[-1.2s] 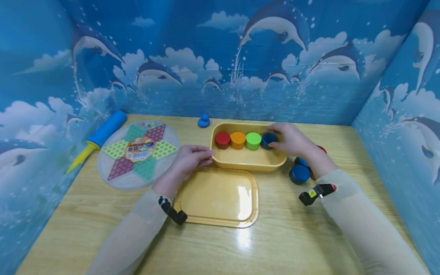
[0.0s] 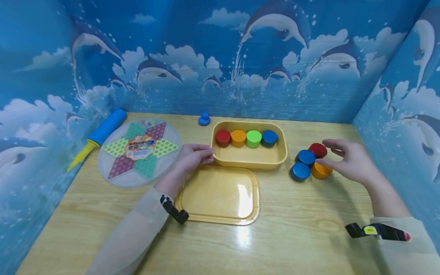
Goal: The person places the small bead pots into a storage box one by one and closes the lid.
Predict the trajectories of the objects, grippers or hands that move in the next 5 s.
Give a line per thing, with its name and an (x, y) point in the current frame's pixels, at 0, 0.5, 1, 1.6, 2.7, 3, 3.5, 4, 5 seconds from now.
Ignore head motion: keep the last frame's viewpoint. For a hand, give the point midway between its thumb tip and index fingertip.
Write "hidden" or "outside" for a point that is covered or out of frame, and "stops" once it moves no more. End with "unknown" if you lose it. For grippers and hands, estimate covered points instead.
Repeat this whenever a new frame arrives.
orange bead pot: (321, 169) (322, 168) (321, 169) (328, 167) (305, 148) (289, 144) (264, 141) (242, 143) (225, 150)
right hand: (319, 151) (321, 166) (318, 166) (324, 165) (301, 146) (286, 143) (260, 141) (239, 143) (221, 150)

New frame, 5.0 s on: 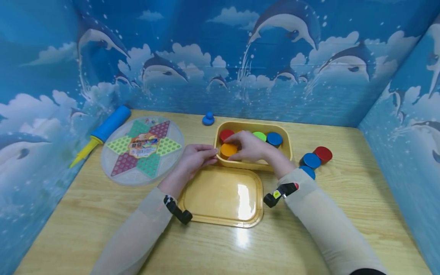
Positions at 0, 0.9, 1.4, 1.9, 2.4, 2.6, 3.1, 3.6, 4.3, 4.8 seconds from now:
right hand: (225, 150) (224, 151) (233, 147) (253, 145) (276, 143) (284, 142) (307, 140) (320, 142) (322, 153) (321, 153)

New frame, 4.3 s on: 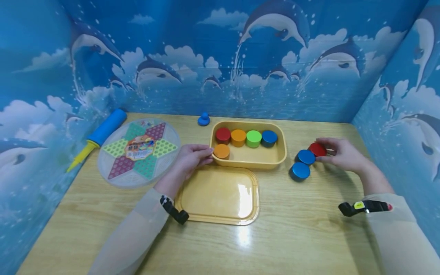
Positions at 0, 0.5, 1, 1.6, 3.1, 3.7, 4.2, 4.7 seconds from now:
red bead pot: (317, 150) (317, 150) (320, 147) (313, 140) (264, 141) (253, 145) (246, 148) (240, 151)
right hand: (316, 149) (315, 149) (317, 146) (311, 139) (260, 142) (250, 144) (243, 147) (237, 151)

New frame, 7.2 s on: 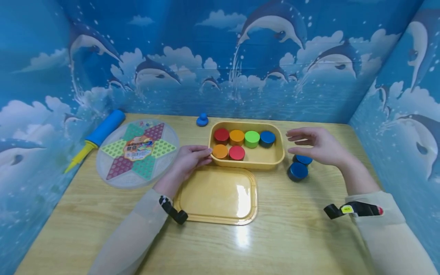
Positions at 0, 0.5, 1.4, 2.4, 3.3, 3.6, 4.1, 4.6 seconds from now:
blue bead pot: (302, 160) (302, 160) (303, 157) (304, 150) (282, 142) (270, 143) (259, 147) (254, 152)
right hand: (288, 141) (302, 146) (302, 158) (304, 149) (281, 141) (269, 142) (257, 147) (252, 152)

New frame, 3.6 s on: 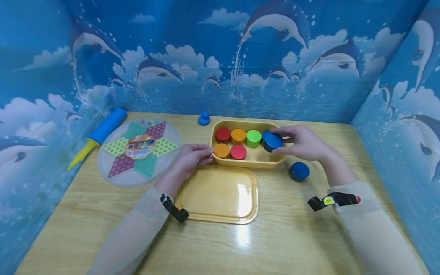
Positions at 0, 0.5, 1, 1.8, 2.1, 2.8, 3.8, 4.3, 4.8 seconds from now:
blue bead pot: (272, 142) (261, 146) (256, 151) stops
right hand: (271, 141) (259, 146) (254, 151) (254, 153) (255, 152) (270, 148) (295, 162) (293, 169) (295, 171)

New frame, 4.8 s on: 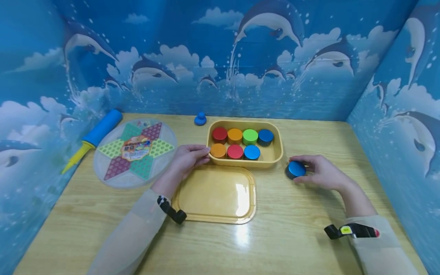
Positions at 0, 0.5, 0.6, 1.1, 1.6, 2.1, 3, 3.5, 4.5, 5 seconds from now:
blue bead pot: (296, 170) (298, 163) (299, 162) (298, 152) (284, 145) (273, 145) (269, 149) (267, 151) stops
right hand: (291, 169) (295, 163) (295, 162) (294, 152) (281, 145) (268, 146) (264, 150) (262, 152) (262, 150) (265, 147)

